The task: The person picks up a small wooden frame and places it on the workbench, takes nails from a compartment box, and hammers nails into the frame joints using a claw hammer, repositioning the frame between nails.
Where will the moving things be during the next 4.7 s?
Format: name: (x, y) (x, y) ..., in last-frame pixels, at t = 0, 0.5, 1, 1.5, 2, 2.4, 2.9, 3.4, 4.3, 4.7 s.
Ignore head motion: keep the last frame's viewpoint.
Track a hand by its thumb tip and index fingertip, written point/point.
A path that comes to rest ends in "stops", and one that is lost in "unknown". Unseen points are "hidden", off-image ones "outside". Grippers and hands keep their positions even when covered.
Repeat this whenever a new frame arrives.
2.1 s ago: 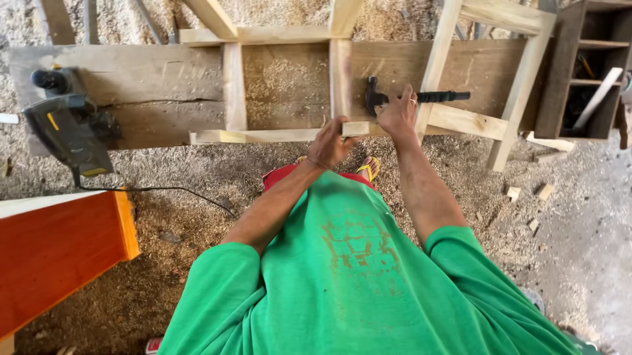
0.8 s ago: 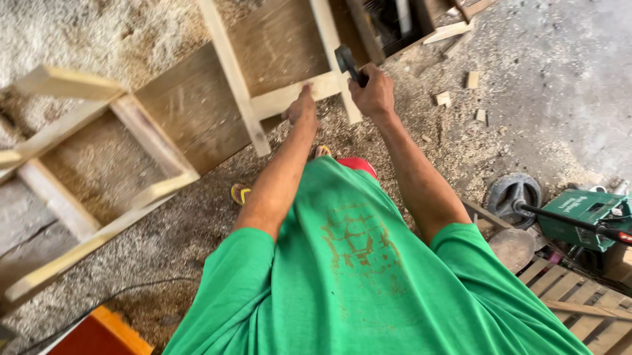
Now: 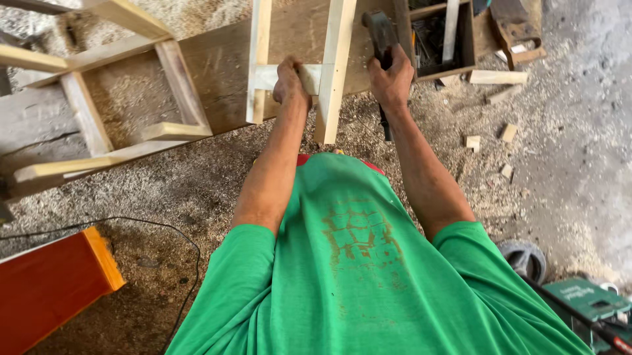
black claw hammer: (386, 61) (393, 21) (301, 33) (229, 95) (228, 102) (289, 85) (341, 55) (339, 44) stops
small ladder-shaped wooden frame: (298, 39) (297, 26) (163, 62) (124, 86) (115, 94) (76, 85) stops
left hand: (297, 57)/(290, 79) (261, 21)/(269, 30) (69, 55)/(74, 64) (46, 81)/(35, 78) (105, 64)/(100, 58) (239, 112)/(239, 102) (353, 39)/(353, 35) (395, 23)/(395, 20) (383, 9)/(383, 7) outside
right hand: (375, 58)/(380, 55) outside (259, 18)/outside (191, 88)/(205, 84) (202, 85)/(208, 95) (276, 85)/(277, 76) (338, 32)/(340, 21) outside outside outside

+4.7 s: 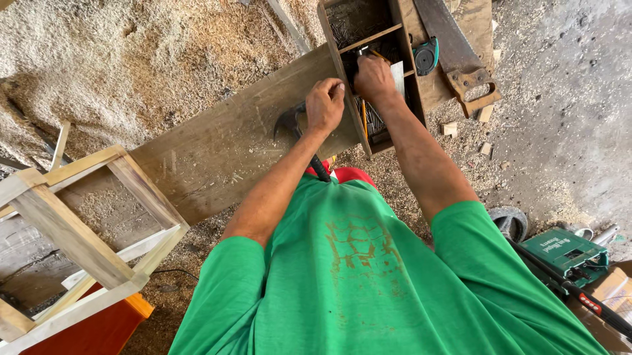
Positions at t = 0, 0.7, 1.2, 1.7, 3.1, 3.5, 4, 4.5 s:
black claw hammer: (304, 140) (304, 140) (304, 140) (304, 140) (281, 152) (184, 283) (173, 327) outside
small bunch of nails: hidden (384, 47) (387, 48) (342, 91) hidden hidden hidden hidden
steel nail: hidden hidden hidden (318, 75) hidden hidden hidden (152, 209)
left hand: (342, 83)/(341, 81) (362, 51)/(360, 49) (372, 55)/(366, 56) (321, 87)/(317, 67) (221, 194)/(219, 193) (127, 239)/(126, 237) (144, 224)/(145, 225) (143, 222)/(147, 223)
right hand: (355, 69)/(357, 64) (382, 34)/(382, 30) (394, 36)/(392, 32) (339, 79)/(331, 78) (274, 140)/(288, 140) (184, 268)/(206, 261) (169, 312)/(198, 296) (149, 344)/(177, 319)

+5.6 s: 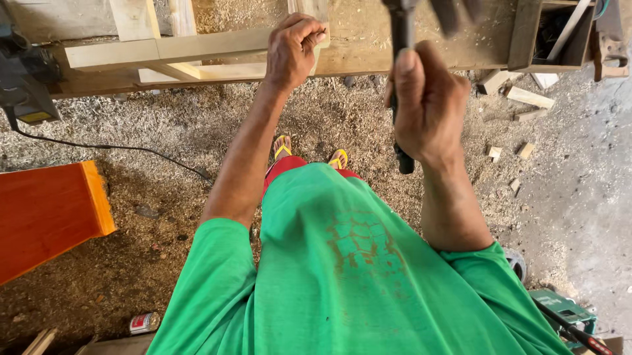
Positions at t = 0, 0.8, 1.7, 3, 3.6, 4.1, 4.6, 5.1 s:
black claw hammer: (403, 54) (361, 61) (369, 37) (381, 30) (408, 21) (386, 35) (381, 49) (371, 65)
small ladder-shaped wooden frame: (202, 37) (206, 32) (205, 17) (206, 26) (205, 23) (206, 24) (205, 29) (204, 32)
left hand: (323, 29)/(322, 31) (305, 55)/(284, 23) (309, 37)/(292, 13) (307, 34)/(291, 13) (306, 38)/(288, 19) (305, 40)/(290, 18) (314, 39)/(285, 25) (316, 45)/(282, 30)
right hand: (409, 64)/(392, 87) (361, 51)/(356, 78) (368, 27)/(364, 58) (382, 19)/(378, 49) (418, 21)/(403, 51) (390, 29)/(382, 57) (383, 41)/(372, 72) (378, 48)/(362, 77)

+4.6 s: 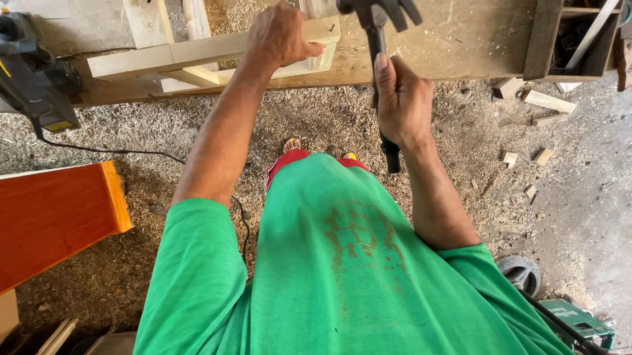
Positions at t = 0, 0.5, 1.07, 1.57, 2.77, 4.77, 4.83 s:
black claw hammer: (381, 67) (374, 77) (374, 81) (388, 77) (496, 106) (360, 77) (366, 71)
small ladder-shaped wooden frame: (217, 39) (217, 44) (216, 47) stops
left hand: (322, 49)/(294, 35) (323, 54)/(290, 40) (324, 56)/(297, 24) (321, 57)/(301, 18) (319, 58)/(291, 43) (321, 58)/(306, 36) (319, 58)/(305, 37)
right hand: (384, 59)/(374, 86) (382, 60)/(367, 87) (382, 63)/(366, 90) (391, 65)/(381, 92) (440, 86)/(423, 93) (361, 66)/(365, 87) (371, 66)/(371, 87)

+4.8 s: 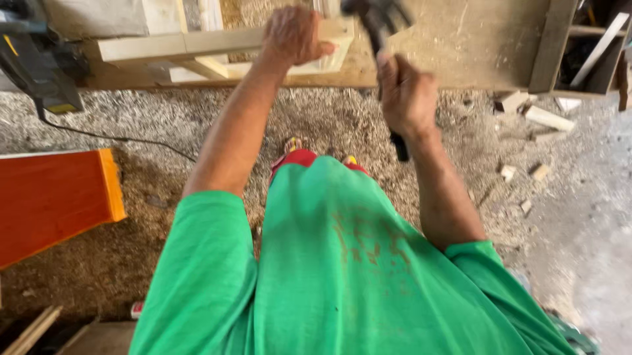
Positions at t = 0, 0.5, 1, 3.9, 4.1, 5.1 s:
black claw hammer: (383, 61) (376, 64) (372, 64) (279, 97) (300, 100) (265, 104)
small ladder-shaped wooden frame: (227, 35) (226, 32) (224, 30) hidden (215, 23) (226, 22)
right hand: (389, 55)/(386, 78) (380, 54)/(381, 80) (371, 54)/(375, 80) (272, 101)/(284, 101) (292, 103)/(303, 108) (264, 107)/(277, 106)

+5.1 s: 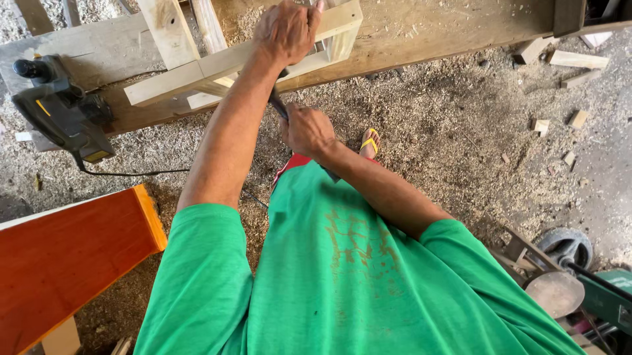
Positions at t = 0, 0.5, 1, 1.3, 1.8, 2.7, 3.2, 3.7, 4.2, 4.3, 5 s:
black claw hammer: (284, 112) (298, 95) (343, 106) (416, 72) (434, 56) (440, 53) (442, 41) (467, 1) outside outside (394, 9)
left hand: (323, 5)/(303, 34) (326, 5)/(307, 26) (322, 2)/(306, 4) (348, 7)/(346, 9) (421, 74)/(415, 72) (373, 36)/(373, 35) outside/(334, 2) outside/(340, 0) (339, 0)/(341, 6) outside/(340, 4) (339, 3)/(336, 13)
right hand: (285, 116)/(296, 112) (298, 94)/(308, 96) (337, 111)/(346, 117) (409, 79)/(403, 78) (440, 52)/(395, 54) (437, 54)/(416, 53) (436, 25)/(430, 56) outside/(437, 9) outside outside/(425, 1) (389, 7)/(399, 29)

